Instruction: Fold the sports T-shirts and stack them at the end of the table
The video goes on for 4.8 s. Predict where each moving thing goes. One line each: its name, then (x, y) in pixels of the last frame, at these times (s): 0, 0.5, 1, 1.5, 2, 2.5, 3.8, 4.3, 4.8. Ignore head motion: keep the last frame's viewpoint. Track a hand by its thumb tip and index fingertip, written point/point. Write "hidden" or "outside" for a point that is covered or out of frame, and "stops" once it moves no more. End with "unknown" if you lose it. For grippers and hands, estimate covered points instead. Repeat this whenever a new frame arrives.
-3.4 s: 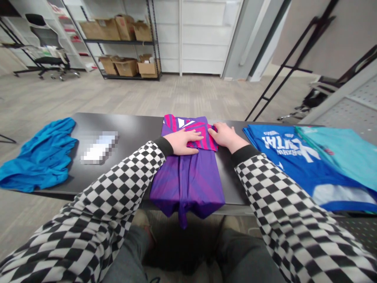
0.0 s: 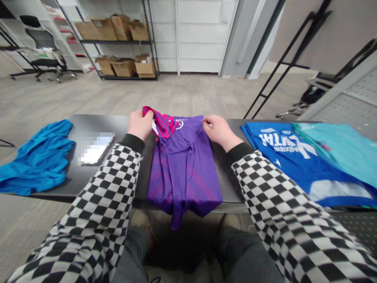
left hand: (155, 113)/(155, 117) (192, 131)/(194, 128) (181, 132)/(170, 123) (188, 138)/(184, 129) (185, 135)/(176, 125) (193, 138)/(189, 129) (201, 145)/(199, 131) (204, 152)/(208, 140) (205, 156)/(210, 145)
right hand: (203, 123)/(200, 125) (198, 123)/(201, 121) (218, 121)/(220, 118) (210, 126)/(213, 130) (215, 122)/(214, 123) (197, 115)/(197, 117) (202, 133)/(208, 136) (204, 129)/(211, 127) (210, 130)/(214, 136)

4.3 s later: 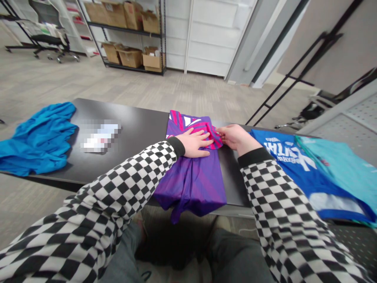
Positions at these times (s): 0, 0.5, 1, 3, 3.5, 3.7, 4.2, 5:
left hand: (210, 153)/(214, 141) (211, 156)/(215, 147) (209, 159)/(216, 151) (207, 146)/(201, 135) (189, 129)/(184, 120) (185, 125)/(177, 116) (184, 118)/(177, 111) (172, 196)/(177, 179)
right hand: (212, 130)/(218, 129) (216, 131)/(220, 137) (211, 132)/(217, 133) (202, 133)/(198, 127) (196, 132)/(195, 123) (195, 132)/(196, 123) (200, 132)/(198, 123) (203, 185)/(201, 165)

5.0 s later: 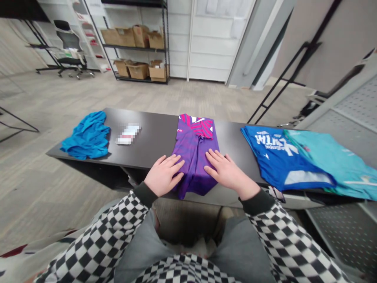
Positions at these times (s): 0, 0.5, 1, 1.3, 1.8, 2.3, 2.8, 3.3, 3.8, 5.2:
left hand: (182, 174)/(186, 163) (174, 175)/(179, 173) (178, 175)/(175, 182) (172, 177)/(169, 185) (176, 176)/(170, 183) (173, 177)/(166, 186) (174, 175)/(169, 185) (178, 181)/(170, 191) (194, 164)/(198, 154) (194, 145)/(193, 144)
right hand: (205, 167)/(204, 153) (217, 166)/(215, 161) (189, 181)/(192, 187) (191, 186)/(192, 194) (191, 182)/(190, 182) (200, 177)/(195, 181) (204, 176)/(201, 184) (191, 185)/(195, 193) (192, 191)/(193, 196) (192, 198)/(192, 199)

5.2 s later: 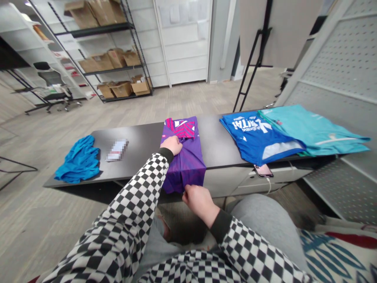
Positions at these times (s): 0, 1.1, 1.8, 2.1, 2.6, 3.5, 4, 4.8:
purple sports T-shirt with pink striped sleeves: (184, 155) (181, 157) (181, 175) (182, 179) (181, 182) (177, 140) (182, 137) (180, 137)
right hand: (186, 194)/(187, 195) (194, 190)/(198, 189) (206, 221)/(209, 216) (212, 228)/(215, 216) (225, 237)/(210, 224) (198, 113)/(197, 114) (188, 110)/(185, 112) (184, 126)/(180, 120)

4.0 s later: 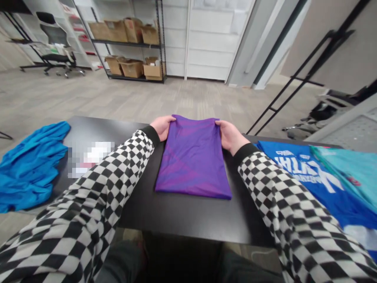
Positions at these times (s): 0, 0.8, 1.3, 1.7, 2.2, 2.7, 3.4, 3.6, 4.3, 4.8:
purple sports T-shirt with pink striped sleeves: (194, 156) (193, 160) (192, 161) (197, 191) (198, 200) (224, 275) (203, 178) (204, 176) (207, 182) (209, 190)
left hand: (178, 120)/(183, 120) (184, 145)/(188, 136) (172, 216)/(180, 188) (160, 235)/(177, 220) (154, 240)/(168, 237) (153, 208)/(161, 178) (186, 138)/(183, 140) (186, 136)/(183, 127) (175, 214)/(187, 204) (175, 215)/(177, 216)
right hand: (212, 121)/(207, 123) (204, 146)/(199, 134) (211, 218)/(202, 190) (228, 251)/(209, 231) (243, 245)/(219, 233) (327, 260)/(288, 223) (220, 145)/(221, 149) (225, 141)/(226, 136) (230, 224)/(224, 214) (242, 224)/(241, 226)

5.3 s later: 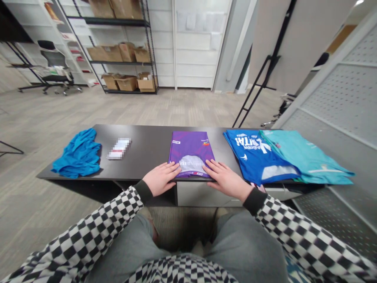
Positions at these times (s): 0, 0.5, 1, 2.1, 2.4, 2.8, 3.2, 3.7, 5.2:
purple sports T-shirt with pink striped sleeves: (191, 154) (193, 161) (220, 142) (252, 142) (256, 143) (257, 155) (258, 157) (247, 154) (247, 154)
left hand: (175, 183)/(182, 170) (174, 181)/(181, 179) (211, 112)/(207, 110) (255, 156)/(254, 157) (258, 160)/(257, 160) (253, 178)/(254, 175) (251, 150)/(246, 147) (244, 138)/(237, 132) (93, 153)/(82, 150)
right hand: (208, 183)/(201, 167) (218, 181)/(208, 176) (250, 119)/(247, 117) (291, 154)/(280, 153) (298, 159)/(285, 154) (297, 175)/(280, 167) (288, 165)/(275, 161) (246, 139)/(248, 135) unknown

